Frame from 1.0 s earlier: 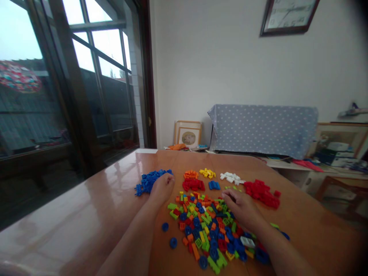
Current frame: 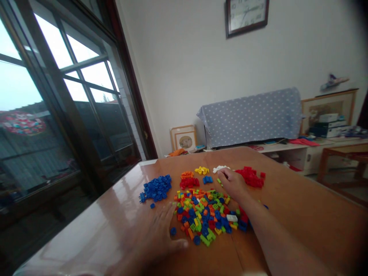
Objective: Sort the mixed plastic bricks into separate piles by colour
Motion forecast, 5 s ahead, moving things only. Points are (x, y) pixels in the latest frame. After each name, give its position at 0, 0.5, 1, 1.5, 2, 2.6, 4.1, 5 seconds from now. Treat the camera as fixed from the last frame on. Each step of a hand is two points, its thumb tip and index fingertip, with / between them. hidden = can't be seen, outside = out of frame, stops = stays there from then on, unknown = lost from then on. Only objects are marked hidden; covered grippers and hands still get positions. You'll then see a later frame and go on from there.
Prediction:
left hand: (187, 249)/(176, 206) (206, 234)/(190, 199) (208, 232)/(192, 197) (169, 205)/(170, 202) (174, 218)/(174, 215) (155, 194)/(156, 195) (172, 205)/(171, 205) (170, 199)/(171, 194)
right hand: (220, 173)/(218, 177) (220, 174)/(218, 178) (219, 174)/(217, 178) (218, 175)/(216, 178) (216, 177)/(214, 180) (215, 177)/(215, 182) (219, 173)/(218, 178) (214, 177)/(214, 183)

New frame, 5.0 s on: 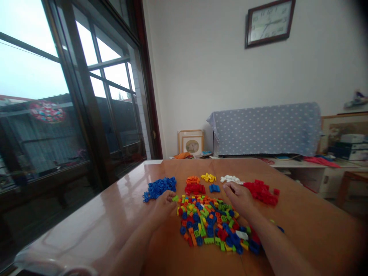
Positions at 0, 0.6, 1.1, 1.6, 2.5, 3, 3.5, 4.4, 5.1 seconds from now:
lime green brick: (176, 199) (212, 189) (216, 188) hidden hidden hidden hidden hidden hidden
lime green brick: hidden hidden (214, 189) (206, 183) (223, 187) hidden hidden hidden hidden
left hand: (176, 203)/(177, 197) (216, 193)/(213, 188) (219, 189)/(218, 187) (208, 186)/(207, 184) (215, 192)/(214, 188) (204, 184)/(204, 184) (199, 182)/(199, 183) (198, 211)/(203, 211) (199, 210)/(201, 212)
right hand: (225, 186)/(225, 192) (215, 189)/(215, 194) (219, 186)/(219, 191) (240, 187)/(239, 186) (227, 189)/(228, 189) (243, 192)/(242, 192) (243, 191)/(242, 191) (247, 204)/(246, 204) (246, 195)/(247, 199)

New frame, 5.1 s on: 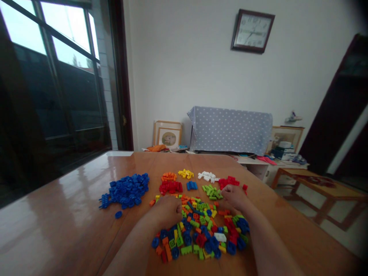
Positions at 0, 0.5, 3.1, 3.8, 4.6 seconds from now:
left hand: (176, 216)/(178, 218) (181, 205)/(182, 207) (188, 199)/(188, 194) (187, 199)/(188, 195) (181, 194)/(181, 193)
right hand: (223, 194)/(223, 197) (221, 188)/(219, 190) (223, 190)/(219, 189) (223, 188)/(221, 191) (218, 205)/(219, 204)

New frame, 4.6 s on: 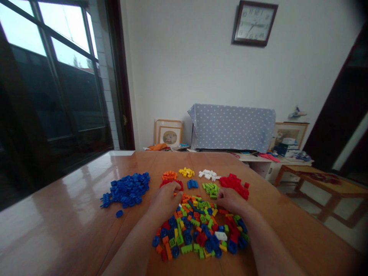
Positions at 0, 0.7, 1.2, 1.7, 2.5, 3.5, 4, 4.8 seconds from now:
left hand: (181, 193)/(181, 192) (163, 181)/(164, 179) (164, 180)/(165, 179) (163, 181)/(165, 179) (162, 193)/(165, 195) (175, 196)/(176, 196) (176, 198)/(178, 195) (181, 199)/(186, 195)
right hand: (219, 203)/(220, 203) (224, 201)/(224, 203) (225, 212)/(226, 212) (222, 212)/(225, 213) (217, 202)/(218, 205) stops

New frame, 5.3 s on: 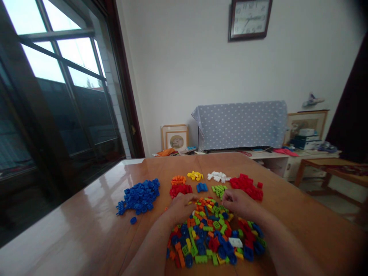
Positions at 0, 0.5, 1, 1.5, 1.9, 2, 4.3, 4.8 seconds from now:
left hand: (194, 206)/(199, 198) (202, 202)/(205, 194) (206, 204)/(207, 198) (204, 201)/(203, 192) (209, 207)/(208, 205) (207, 207)/(206, 205) unknown
right hand: (226, 204)/(226, 206) (213, 201)/(217, 203) (207, 200)/(208, 202) (209, 201)/(209, 199) (204, 204)/(204, 203) (204, 204)/(203, 203) (214, 187)/(216, 195) (214, 187)/(215, 195)

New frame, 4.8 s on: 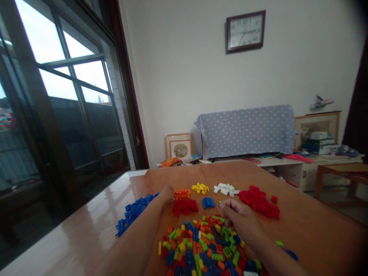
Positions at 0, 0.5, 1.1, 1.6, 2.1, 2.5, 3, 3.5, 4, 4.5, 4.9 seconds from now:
small orange brick: hidden hidden hidden hidden hidden hidden hidden (187, 228) (200, 231) (201, 232) (179, 205)
right hand: (222, 206)/(224, 215) (223, 205)/(225, 215) (221, 209)/(224, 218) (221, 209)/(223, 217) (217, 215)/(219, 223) (211, 230)/(205, 222) (209, 237)/(206, 238) (210, 227)/(207, 226) (202, 223)/(207, 231) (204, 223)/(208, 231) (207, 224)/(206, 222)

